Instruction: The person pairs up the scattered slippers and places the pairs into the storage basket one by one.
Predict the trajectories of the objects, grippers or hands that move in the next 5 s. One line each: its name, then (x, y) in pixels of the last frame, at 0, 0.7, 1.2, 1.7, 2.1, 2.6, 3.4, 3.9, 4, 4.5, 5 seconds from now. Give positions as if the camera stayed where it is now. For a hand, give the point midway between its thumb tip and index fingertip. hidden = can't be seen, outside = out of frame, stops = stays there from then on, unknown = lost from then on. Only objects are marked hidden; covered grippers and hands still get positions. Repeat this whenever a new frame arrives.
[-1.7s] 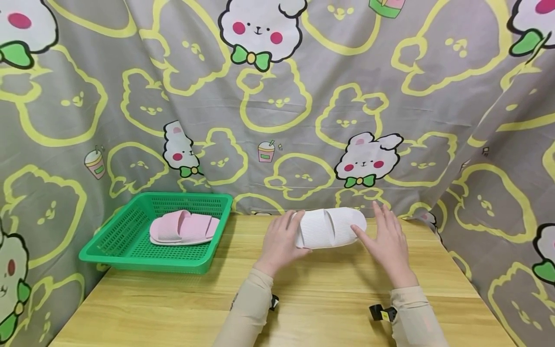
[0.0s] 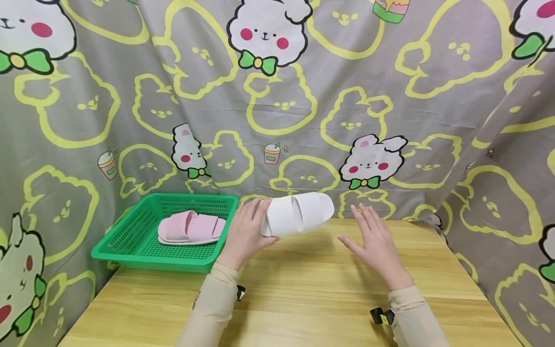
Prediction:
white slipper: (297, 214) (284, 211) (270, 211) (256, 213) (248, 210) (235, 209) (217, 208) (208, 208) (207, 207) (201, 207) (194, 205)
left hand: (274, 220) (261, 218) (247, 218) (233, 220) (224, 219) (211, 218) (191, 218) (185, 216) (183, 216) (177, 215) (169, 213)
right hand: (348, 223) (337, 230) (325, 235) (315, 242) (308, 244) unknown

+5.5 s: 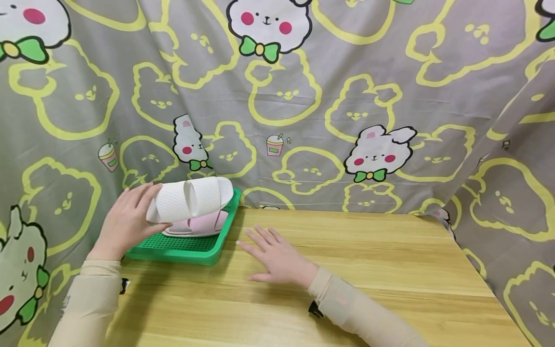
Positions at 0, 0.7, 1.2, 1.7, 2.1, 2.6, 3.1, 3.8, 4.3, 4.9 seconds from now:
white slipper: (189, 199) (186, 202) (182, 204) (182, 209) (183, 212) (182, 217) (182, 219) (184, 223) (187, 227) (185, 230)
left hand: (162, 207) (159, 209) (154, 211) (157, 215) (159, 219) (159, 221) (157, 222) (162, 223) (165, 226) (164, 229)
right hand: (242, 263) (230, 267) unknown

